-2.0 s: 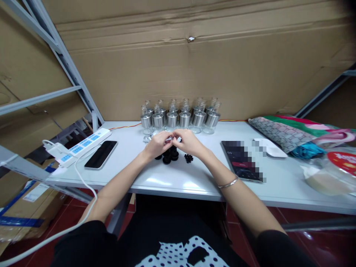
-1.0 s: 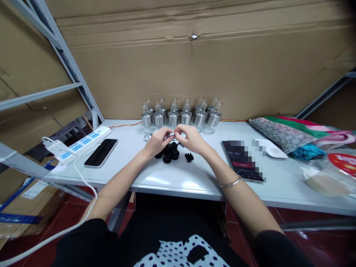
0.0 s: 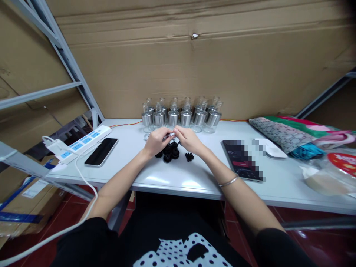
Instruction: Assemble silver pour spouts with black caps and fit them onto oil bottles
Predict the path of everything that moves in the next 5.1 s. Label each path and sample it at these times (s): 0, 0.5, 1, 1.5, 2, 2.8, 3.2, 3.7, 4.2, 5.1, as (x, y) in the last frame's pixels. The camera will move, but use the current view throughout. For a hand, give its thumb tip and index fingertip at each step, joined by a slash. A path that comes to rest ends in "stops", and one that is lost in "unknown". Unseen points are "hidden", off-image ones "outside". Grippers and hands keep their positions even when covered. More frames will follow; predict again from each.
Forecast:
small black plug: hidden hidden hidden hidden (175, 136) (187, 149) (187, 150) (184, 149) (185, 153) (185, 154)
right hand: (173, 130)/(178, 138) (174, 128)/(178, 139) (174, 131)/(174, 137) (174, 130)/(178, 140) (173, 136)/(174, 138) (190, 148)/(189, 152) (190, 152)/(190, 153) (183, 149)/(188, 153) (184, 154)/(187, 154) (182, 155)/(187, 155)

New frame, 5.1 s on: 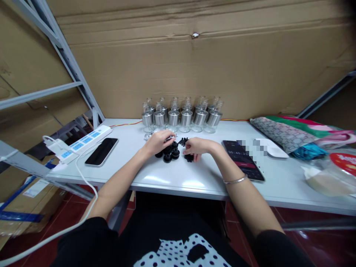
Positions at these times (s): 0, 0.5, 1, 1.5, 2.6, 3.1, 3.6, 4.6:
silver pour spout: (171, 137) (171, 138) (171, 138) (169, 136) (170, 132) (163, 127) (125, 146) hidden
black round cap: hidden hidden hidden hidden (175, 132) (167, 126) (128, 145) (134, 146)
thin black tube: hidden hidden hidden hidden (177, 133) (180, 134) (169, 135) (177, 133)
left hand: (175, 139)/(174, 138) (175, 139)/(174, 138) (175, 140)/(175, 139) (169, 131)/(170, 132) (174, 138)/(176, 127) (160, 125)/(161, 125) (156, 128)/(152, 135) (140, 133)/(136, 140)
right hand: (182, 155)/(187, 155) (185, 162)/(188, 155) (192, 163)/(189, 153) (174, 142)/(175, 139) (174, 130)/(177, 138) (179, 132)/(181, 135) (167, 134)/(166, 138) (176, 133)/(176, 136)

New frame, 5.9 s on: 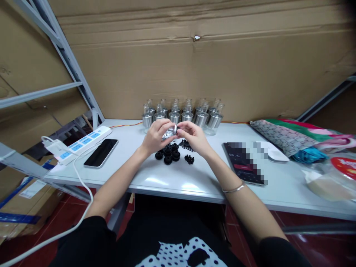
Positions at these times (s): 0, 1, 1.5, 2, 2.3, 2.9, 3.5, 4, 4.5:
silver pour spout: (172, 130) (173, 130) (172, 132) (173, 131) (174, 131) (174, 137) (173, 130) stops
right hand: (177, 130)/(177, 128) (176, 131)/(176, 130) (175, 132)/(175, 131) (176, 133)/(173, 129) (176, 132)/(176, 129) (177, 128)/(181, 140) (177, 130)/(176, 130) stops

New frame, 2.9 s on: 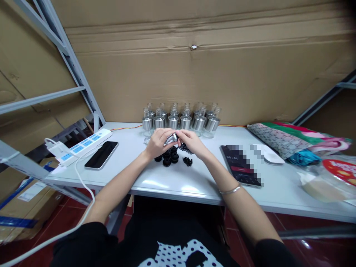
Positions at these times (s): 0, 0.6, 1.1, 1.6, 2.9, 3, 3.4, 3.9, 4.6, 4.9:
silver pour spout: (172, 139) (170, 133) (169, 132) (170, 133) (172, 135) (172, 136) (170, 135) (173, 136) (162, 127) (160, 131)
black round cap: (177, 137) (175, 132) (175, 131) (175, 132) (178, 135) (179, 134) (177, 133) (179, 135) (180, 131) (187, 132)
left hand: (176, 143)/(176, 132) (173, 138)/(175, 127) (173, 137)/(175, 127) (173, 139)/(176, 128) (173, 138)/(174, 135) (174, 139)/(173, 137) (172, 136)/(172, 134) (174, 140)/(169, 139) (160, 123)/(152, 133) (158, 130)/(154, 135)
right hand: (175, 131)/(180, 142) (176, 132)/(175, 133) (175, 134)/(174, 132) (176, 133)/(176, 132) (179, 138)/(178, 134) (181, 137)/(179, 132) (179, 131)/(180, 135) (178, 132)/(178, 134) (186, 129)/(182, 133) (195, 129)/(190, 131)

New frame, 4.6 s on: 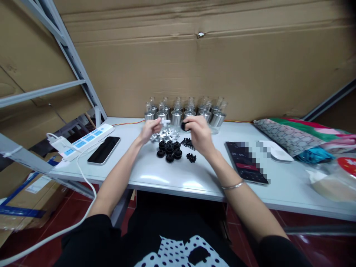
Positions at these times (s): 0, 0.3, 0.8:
black round cap: (184, 126) (192, 127) (187, 131)
left hand: (163, 118)/(155, 128) (161, 125)/(157, 131) (162, 130)/(164, 129)
right hand: (191, 124)/(187, 128) (200, 124)/(194, 126) (192, 127)/(187, 129)

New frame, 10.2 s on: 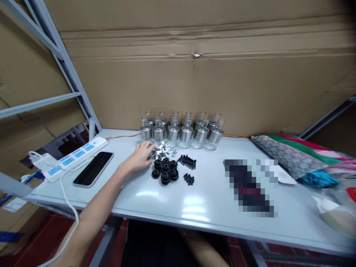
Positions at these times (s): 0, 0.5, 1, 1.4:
silver pour spout: (154, 151) (151, 150) (171, 152) (174, 156)
left hand: (150, 158)/(157, 152) (150, 154)/(152, 154) (165, 157)/(170, 156) (169, 159)/(175, 159)

